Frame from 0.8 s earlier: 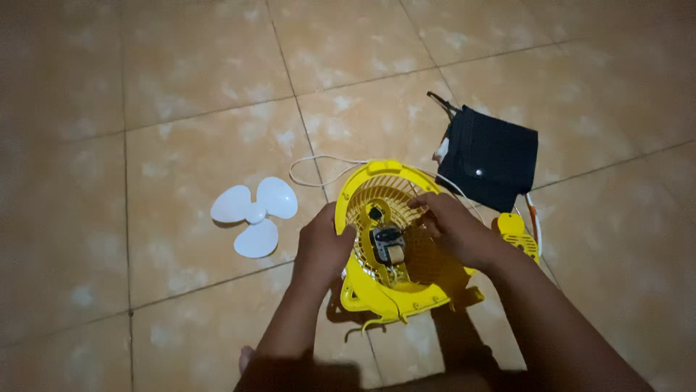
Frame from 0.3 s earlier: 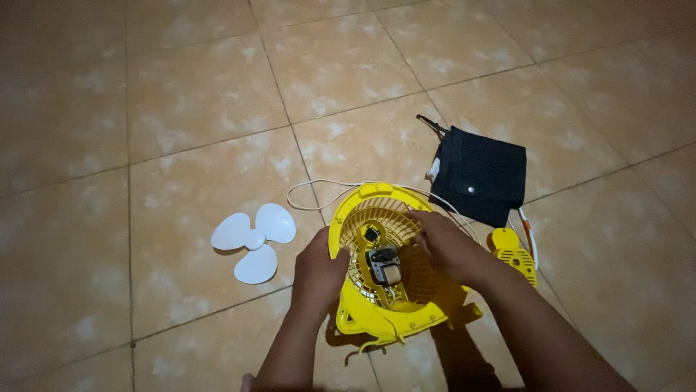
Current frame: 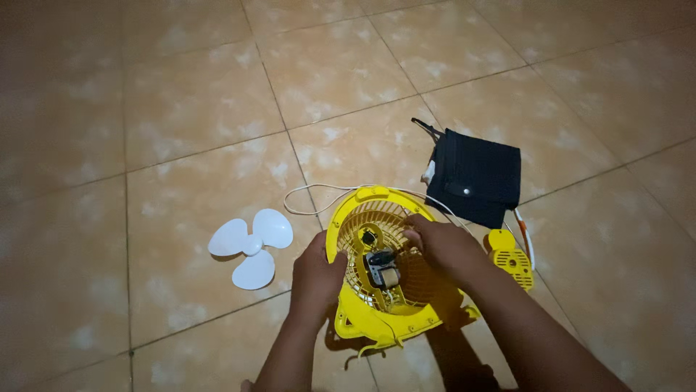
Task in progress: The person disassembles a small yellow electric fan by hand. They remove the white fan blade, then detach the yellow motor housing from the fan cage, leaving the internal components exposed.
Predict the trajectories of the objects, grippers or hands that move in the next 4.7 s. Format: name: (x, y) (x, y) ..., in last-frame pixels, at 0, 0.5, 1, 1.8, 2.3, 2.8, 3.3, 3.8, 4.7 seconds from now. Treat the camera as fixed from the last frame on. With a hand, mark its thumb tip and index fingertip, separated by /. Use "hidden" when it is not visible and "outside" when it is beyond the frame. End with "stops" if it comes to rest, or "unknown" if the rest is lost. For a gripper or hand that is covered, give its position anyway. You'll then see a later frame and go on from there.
left hand: (342, 252)/(337, 235) (344, 251)/(337, 233) (343, 253)/(339, 233) (348, 250)/(346, 230) stops
right hand: (407, 235)/(407, 224) (412, 238)/(410, 228) (415, 241)/(413, 231) (419, 244)/(409, 227) stops

